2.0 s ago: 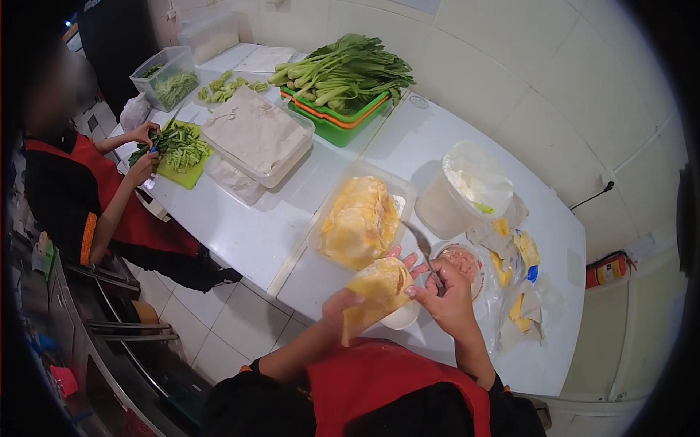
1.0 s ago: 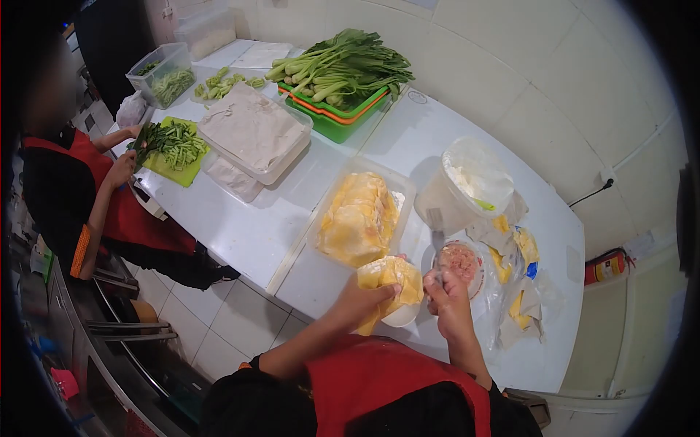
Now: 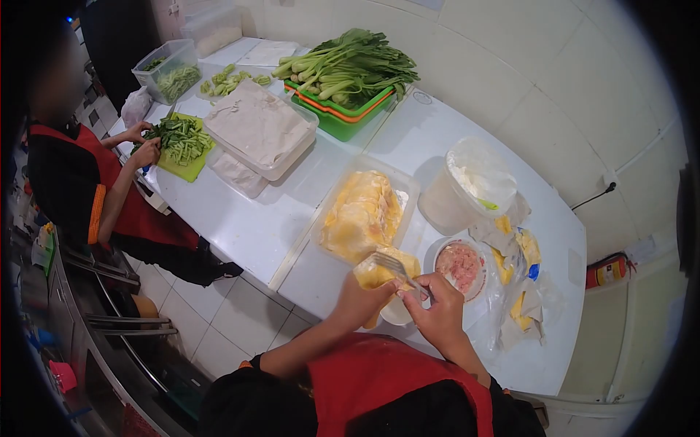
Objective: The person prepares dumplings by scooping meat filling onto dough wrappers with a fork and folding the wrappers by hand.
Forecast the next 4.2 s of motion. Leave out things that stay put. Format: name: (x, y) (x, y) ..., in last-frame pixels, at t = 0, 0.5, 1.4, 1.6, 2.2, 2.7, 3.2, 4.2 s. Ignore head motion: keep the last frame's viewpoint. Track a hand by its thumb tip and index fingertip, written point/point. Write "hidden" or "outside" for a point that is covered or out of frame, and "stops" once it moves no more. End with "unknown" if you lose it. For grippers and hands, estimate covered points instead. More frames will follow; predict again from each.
metal fork: (406, 277) (428, 262) (416, 274) (396, 329) (405, 285) (439, 236) (380, 201) (485, 276)
yellow dumpling wrapper: (387, 271) (387, 267) (403, 269) (401, 274) (397, 297) (423, 256) (357, 239) (380, 221)
yellow dumpling wrapper: hidden hidden (370, 297) (367, 299) (367, 312) (378, 310) (292, 249) (354, 255)
left hand: (397, 281)/(395, 268) (395, 281)/(391, 261) (342, 247)/(394, 248) (345, 244)/(397, 250) (373, 281)/(402, 283) (369, 314)/(385, 303) (247, 251)/(275, 225) (327, 254)/(355, 231)
right hand: (407, 291)/(415, 286) (420, 286)/(417, 285) (415, 285)/(424, 277) (411, 296)/(416, 291) (419, 278)/(417, 265) (451, 250)/(454, 241) (380, 219)/(387, 217) (498, 298)/(492, 288)

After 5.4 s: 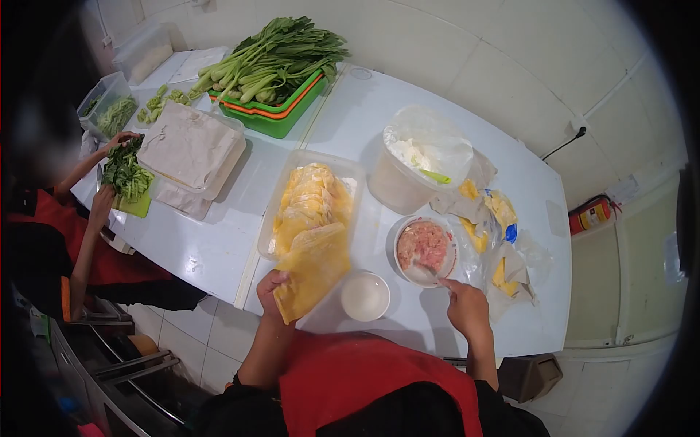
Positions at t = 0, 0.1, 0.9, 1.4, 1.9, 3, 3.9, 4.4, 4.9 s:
metal fork: (434, 276) (435, 267) (436, 280) (403, 281) (419, 296) (436, 286) (421, 294) (402, 256) (371, 260)
yellow dumpling wrapper: (312, 270) (316, 271) (325, 278) (338, 296) (336, 305) (325, 282) (322, 305) (337, 300) (339, 302)
left hand: (278, 273)/(305, 252) (283, 275)/(308, 255) (298, 277)/(323, 260) (288, 299)/(339, 271) (304, 298)/(359, 270) (292, 275)/(325, 252) (282, 293)/(345, 268) (307, 303)/(341, 268) (334, 311)/(362, 272)
right hand: (454, 296)/(443, 281) (452, 294)/(442, 275) (460, 297)/(450, 283) (437, 297)/(423, 284) (455, 296)/(438, 288) (455, 302)/(446, 290) (448, 303)/(440, 293) (384, 283)/(390, 271) (380, 286)/(386, 283)

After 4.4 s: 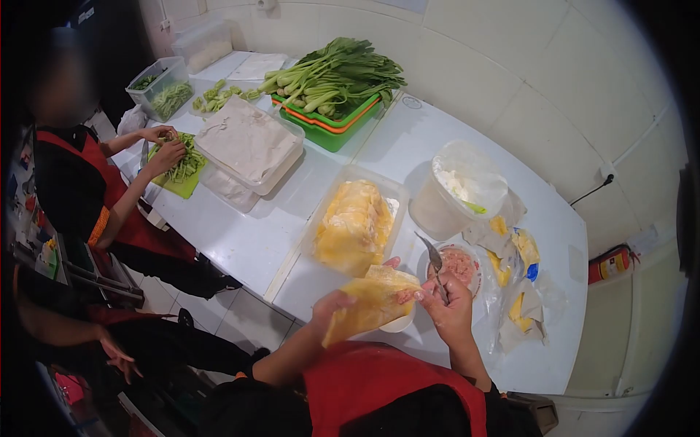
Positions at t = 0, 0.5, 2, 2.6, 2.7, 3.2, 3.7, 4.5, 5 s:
metal fork: (437, 271) (410, 270) (371, 302) (341, 226) (342, 226) (442, 231) (463, 291) (455, 292) (454, 301)
yellow dumpling wrapper: (373, 303) (374, 304) (358, 278) (340, 252) (341, 252) (349, 244) stops
yellow dumpling wrapper: hidden hidden hidden (265, 271) (275, 271) (330, 272) (312, 266) (345, 281) (348, 281)
left hand: (350, 298)/(382, 275) (373, 309)/(400, 281) (325, 261)/(353, 247) (239, 271)/(250, 239) (251, 271)/(264, 237) (311, 262)/(332, 247) (283, 260)/(314, 232) (312, 274)/(343, 261) (320, 273)/(347, 260)
right hand: (418, 293)/(425, 283) (414, 294)/(420, 293) (387, 315)/(391, 301) (350, 248)/(358, 239) (354, 247)/(365, 239) (449, 262)/(450, 259) (472, 313)/(472, 302) (464, 313)/(460, 300) (466, 324)/(462, 308)

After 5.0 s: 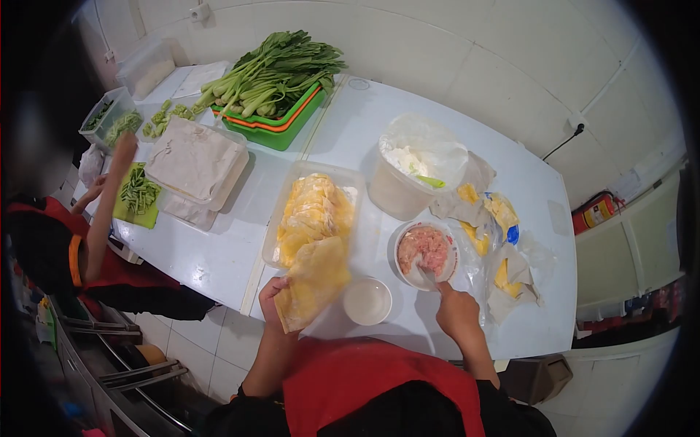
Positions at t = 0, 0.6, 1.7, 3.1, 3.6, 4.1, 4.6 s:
metal fork: (431, 282) (444, 283) (437, 282) (372, 274) (340, 273) (308, 231) (332, 236)
yellow dumpling wrapper: (312, 283) (327, 284) (349, 303) (344, 289) (338, 290) (308, 259) (308, 249)
left hand: (281, 280)/(307, 261) (300, 279)/(327, 263) (325, 290)/(363, 285) (351, 296)/(354, 268) (339, 292)/(335, 276) (288, 248)/(291, 239) (283, 234)/(278, 232)
right hand: (447, 304)/(441, 288) (465, 304)/(457, 291) (458, 288)/(452, 280) (358, 294)/(363, 282) (344, 300)/(352, 292) (319, 254)/(326, 248) (325, 246)/(335, 246)

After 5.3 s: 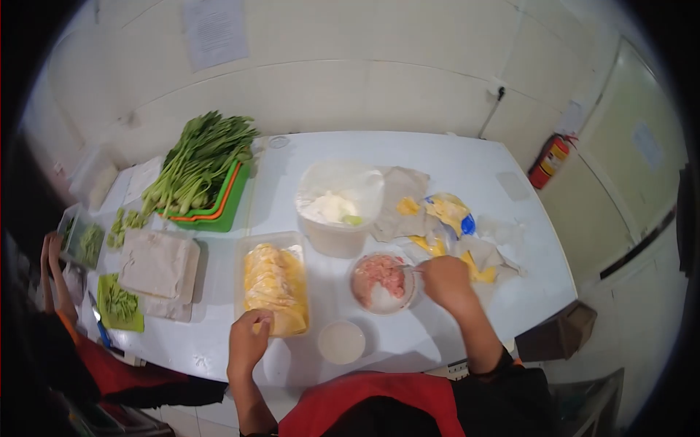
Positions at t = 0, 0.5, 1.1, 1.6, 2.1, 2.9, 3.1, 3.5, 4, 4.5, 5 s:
stack of yellow wrappers: (478, 269) (478, 269) (467, 264) (471, 262) (469, 270) (466, 287) (482, 287) (507, 269) (367, 267) (322, 300) (326, 318)
grey wrapping paper: (488, 261) (488, 261) (486, 260) (484, 256) (506, 256) (456, 310) (450, 315) (453, 307) (415, 316) stops
left hand: (266, 320)/(268, 315) (256, 325)/(260, 322) (269, 322)/(273, 319) (269, 324)/(273, 319) (273, 324)/(277, 320) (424, 324)/(434, 318) (422, 332)/(423, 330) (432, 331)/(442, 311) (356, 274)/(353, 258) (289, 282)/(321, 262) (285, 301)/(320, 279)
right hand: (422, 278)/(421, 275) (470, 270)/(472, 263) (467, 273)/(468, 267) (469, 269)/(472, 266) (513, 243)/(512, 239) (478, 276)/(477, 270) (502, 272)/(497, 267) (528, 249)/(525, 241) (386, 256)/(375, 246) (320, 343)/(298, 321) (350, 287)/(347, 273)

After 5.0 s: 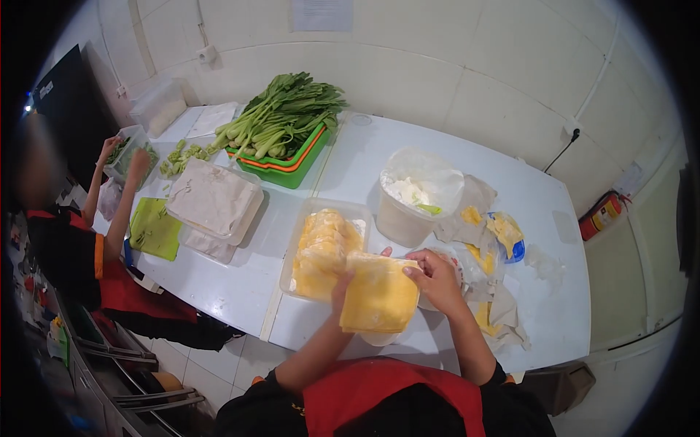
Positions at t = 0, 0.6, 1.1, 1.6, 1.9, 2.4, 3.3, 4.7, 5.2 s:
metal fork: hidden (453, 277) (475, 262) (462, 278) (476, 267) (462, 278) (456, 299) (465, 267) (407, 246)
stack of yellow wrappers: (381, 294) (335, 279) (340, 286) (340, 290) (333, 291) (334, 292) (333, 292) (344, 311) (348, 314)
left hand: (352, 266)/(388, 255) (298, 273)/(320, 251) (307, 280)/(322, 258) (308, 284)/(326, 262) (300, 286)/(320, 265) (300, 285)/(321, 266) (300, 289)/(318, 268) (313, 317)/(362, 275) (322, 320)/(360, 269)
right hand: (411, 271)/(411, 258) (463, 294)/(465, 280) (493, 284)/(488, 273) (482, 281)/(475, 278) (495, 265)/(492, 263) (484, 276)/(477, 276) (475, 303)/(473, 302) (468, 280)/(465, 271) (392, 280)/(395, 280)

